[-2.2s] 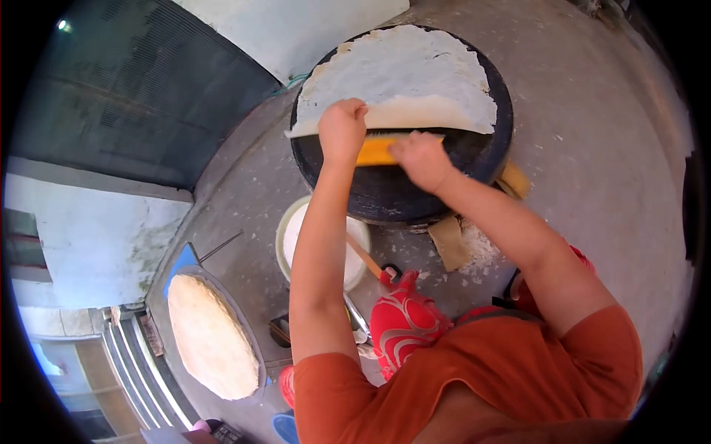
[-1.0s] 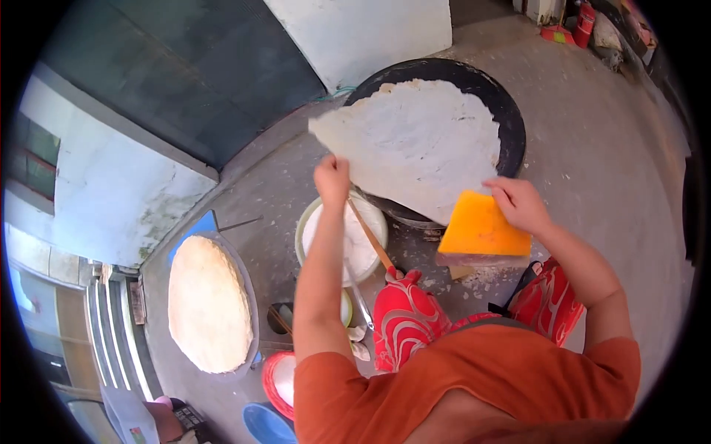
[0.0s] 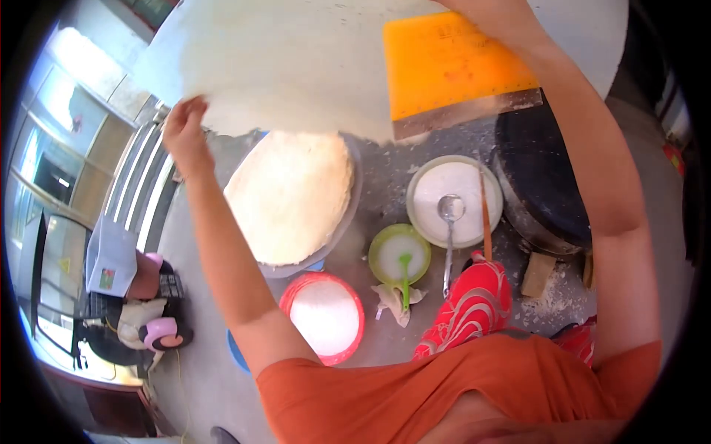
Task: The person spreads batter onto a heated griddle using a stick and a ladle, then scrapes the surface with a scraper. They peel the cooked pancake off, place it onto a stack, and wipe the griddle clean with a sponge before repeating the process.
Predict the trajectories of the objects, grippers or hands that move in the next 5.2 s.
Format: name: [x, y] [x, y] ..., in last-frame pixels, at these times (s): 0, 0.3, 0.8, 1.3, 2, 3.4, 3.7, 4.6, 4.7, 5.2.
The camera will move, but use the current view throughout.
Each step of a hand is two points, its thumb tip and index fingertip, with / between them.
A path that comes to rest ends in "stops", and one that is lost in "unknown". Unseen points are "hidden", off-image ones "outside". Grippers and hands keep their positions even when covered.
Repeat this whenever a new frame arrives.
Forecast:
large thin pancake: [322, 61] [280, 183] [286, 193] [285, 194] [285, 194] [295, 199] [313, 224] [300, 193] stops
orange scraper: [458, 72] [398, 204] [508, 216] [526, 206] [392, 169] [344, 209] stops
round tray with pancake stack: [294, 202] [294, 202] [294, 202] [294, 202] [294, 202] [301, 205] [320, 226] [308, 197] stops
long wooden stick: [485, 211] [485, 211] [485, 211] [485, 211] [485, 211] [485, 211] [485, 211] [483, 208] [487, 205] [626, 199]
left hand: [198, 103]/[197, 94] [237, 252]/[234, 236] [253, 251]/[255, 246] unknown
right hand: outside [382, 151]/[366, 128] [518, 175]/[515, 155] [540, 188]/[534, 202] [438, 191]/[431, 184] [514, 272]/[510, 275] [501, 264]/[498, 270] [476, 248]/[488, 245] [482, 242]/[482, 245] [617, 218]/[617, 213]

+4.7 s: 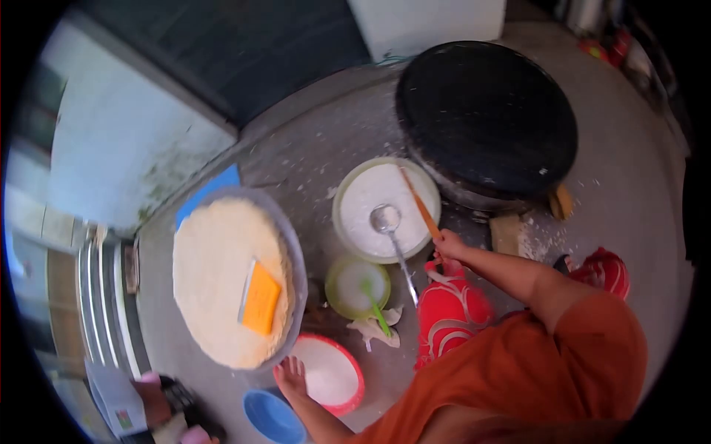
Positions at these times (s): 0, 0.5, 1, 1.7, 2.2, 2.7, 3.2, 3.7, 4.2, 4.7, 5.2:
long wooden stick: [420, 204] [593, 128] [598, 177] [573, 193] [389, 297] [363, 286] [360, 284] [368, 284] [392, 216] [416, 206] [416, 206]
green plastic brush: [374, 305] [374, 305] [374, 305] [374, 305] [374, 305] [379, 290] [368, 289] [369, 292] [374, 301] stops
white cloth: [375, 329] [375, 329] [375, 329] [375, 329] [375, 329] [375, 329] [375, 329] [375, 329] [375, 329] [378, 327] [405, 368]
left hand: [279, 367]/[280, 360] [347, 343]/[353, 337] [386, 322]/[388, 316] [389, 324]/[390, 318] [394, 317]/[373, 313] [390, 320]/[396, 321] [380, 315]/[386, 317] [388, 318]/[392, 318] [378, 315]/[378, 317] [373, 330]/[373, 328] [384, 392]/[384, 388]
right hand: [432, 238]/[434, 241] [567, 148]/[565, 142] [557, 231]/[564, 212] [559, 247]/[562, 224] [455, 257]/[437, 245] [414, 266]/[405, 264] [409, 262]/[403, 264] [415, 267]/[401, 269] [445, 227]/[434, 218] [460, 247]/[455, 237] [482, 348]/[466, 308]

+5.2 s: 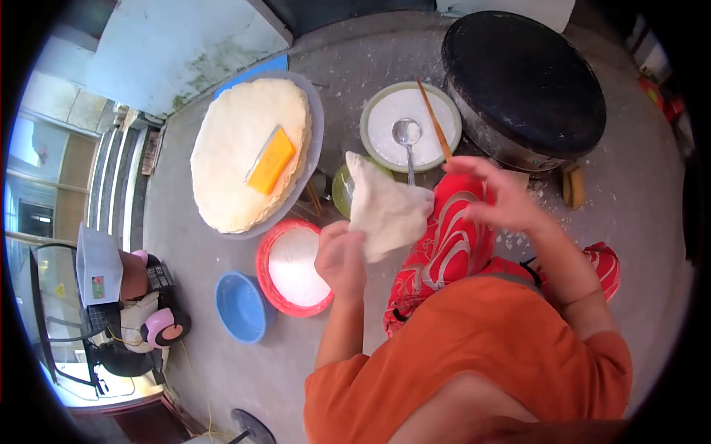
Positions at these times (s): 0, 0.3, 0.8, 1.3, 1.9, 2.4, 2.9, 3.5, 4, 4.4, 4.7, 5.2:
white cloth: [386, 209] [434, 252] [506, 329] [576, 384] [593, 382] [504, 380] [595, 395] [491, 379] [371, 286] [365, 258] [356, 257] [356, 257]
tan sponge pad: [517, 181] [517, 181] [517, 181] [517, 181] [517, 181] [517, 181] [517, 181] [517, 181] [517, 181] [517, 181] [513, 185] [545, 152]
left hand: [357, 236]/[359, 233] [405, 290]/[411, 284] [467, 424]/[478, 384] [522, 443]/[547, 428] [537, 409]/[556, 403] [512, 405]/[513, 396] [543, 426]/[569, 409] [468, 422]/[492, 427] [352, 274]/[355, 269] [366, 262]/[362, 257] [390, 229]/[382, 212] [446, 187]/[432, 161]
right hand: [464, 213]/[456, 163] [486, 283]/[459, 228] [568, 400]/[570, 337] unknown

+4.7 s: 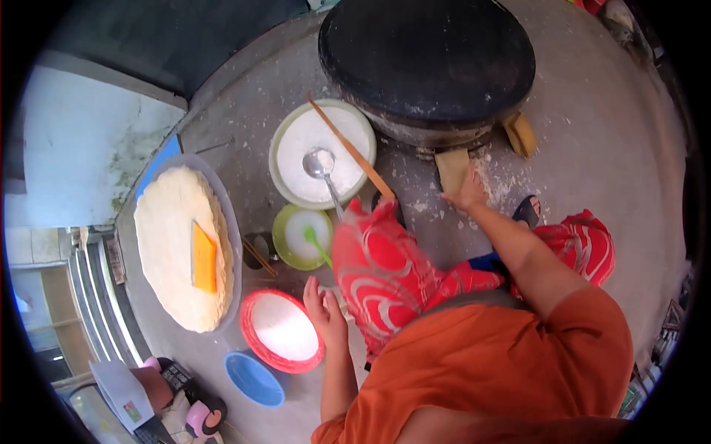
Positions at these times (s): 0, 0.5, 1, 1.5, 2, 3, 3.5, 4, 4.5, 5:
tan sponge pad: [452, 171] [472, 136] [484, 1] [511, 32] [518, 38] outside [492, 2] [370, 114] [482, 2] [505, 24]
left hand: [329, 295]/[315, 281] [355, 255]/[328, 235] [372, 198]/[355, 177] [379, 159]/[363, 145] [372, 152]/[358, 139] [358, 168]/[337, 153] [352, 167]/[334, 149] [377, 169]/[357, 148] [377, 158]/[359, 142] [388, 157]/[370, 145]
right hand: [448, 198]/[473, 164] [491, 164]/[489, 131] [487, 5]/outside [520, 35]/[513, 21] [523, 37]/[520, 25] outside outside [392, 87]/[380, 87] outside [510, 25]/[502, 11]

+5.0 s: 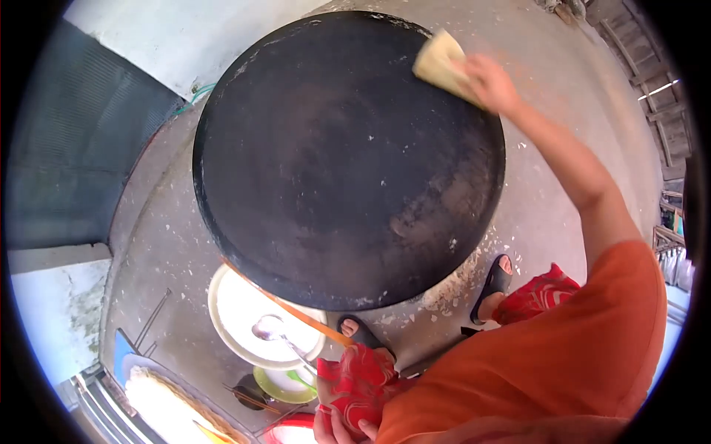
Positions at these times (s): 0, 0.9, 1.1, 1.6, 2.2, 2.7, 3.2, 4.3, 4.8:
long wooden stick: [293, 311] [293, 311] [293, 311] [293, 311] [284, 311] [394, 206] [316, 368] [289, 387] [298, 390]
green plastic brush: [303, 382] [303, 382] [303, 382] [303, 382] [303, 382] [303, 382] [303, 382] [296, 402] [298, 391]
tan sponge pad: [446, 65] [355, 251] [414, 323] [425, 273] stops
left hand: [360, 419]/[335, 410] outside outside outside outside outside [314, 418]/[299, 414] [324, 413]/[324, 408] [320, 396]/[319, 393]
right hand: [465, 83]/[451, 61] [392, 289]/[361, 294] [434, 352]/[424, 336] [419, 309]/[420, 294] [367, 345]/[353, 331] [477, 265]/[468, 240] [406, 388]/[392, 378] [319, 386]/[306, 384] [346, 394]/[328, 390]

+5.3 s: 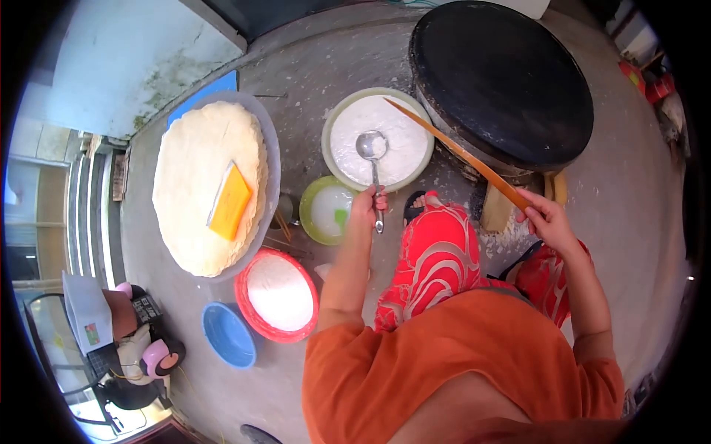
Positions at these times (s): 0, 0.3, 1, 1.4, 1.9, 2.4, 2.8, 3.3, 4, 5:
long wooden stick: [461, 152] [494, 139] [489, 156] [479, 159] [478, 161] [489, 153] [496, 157] stops
metal ladle: [374, 164] [361, 147] [328, 215] [347, 214] [316, 214] [375, 171] [376, 163] [392, 156] [356, 141] [395, 151]
left hand: [373, 185]/[381, 187] [357, 201]/[374, 198] [345, 236]/[349, 237] [348, 227]/[354, 226] [339, 241]/[343, 242] [364, 204]/[360, 205] [368, 201]/[364, 204] [381, 187]/[378, 189] [358, 182]/[356, 185] [386, 186]/[384, 188]
right hand: [529, 212]/[518, 190] [539, 208]/[533, 186] [537, 219]/[531, 196] [532, 218]/[526, 196] [531, 221]/[525, 199] [537, 221]/[533, 199] [542, 225]/[538, 206] stops

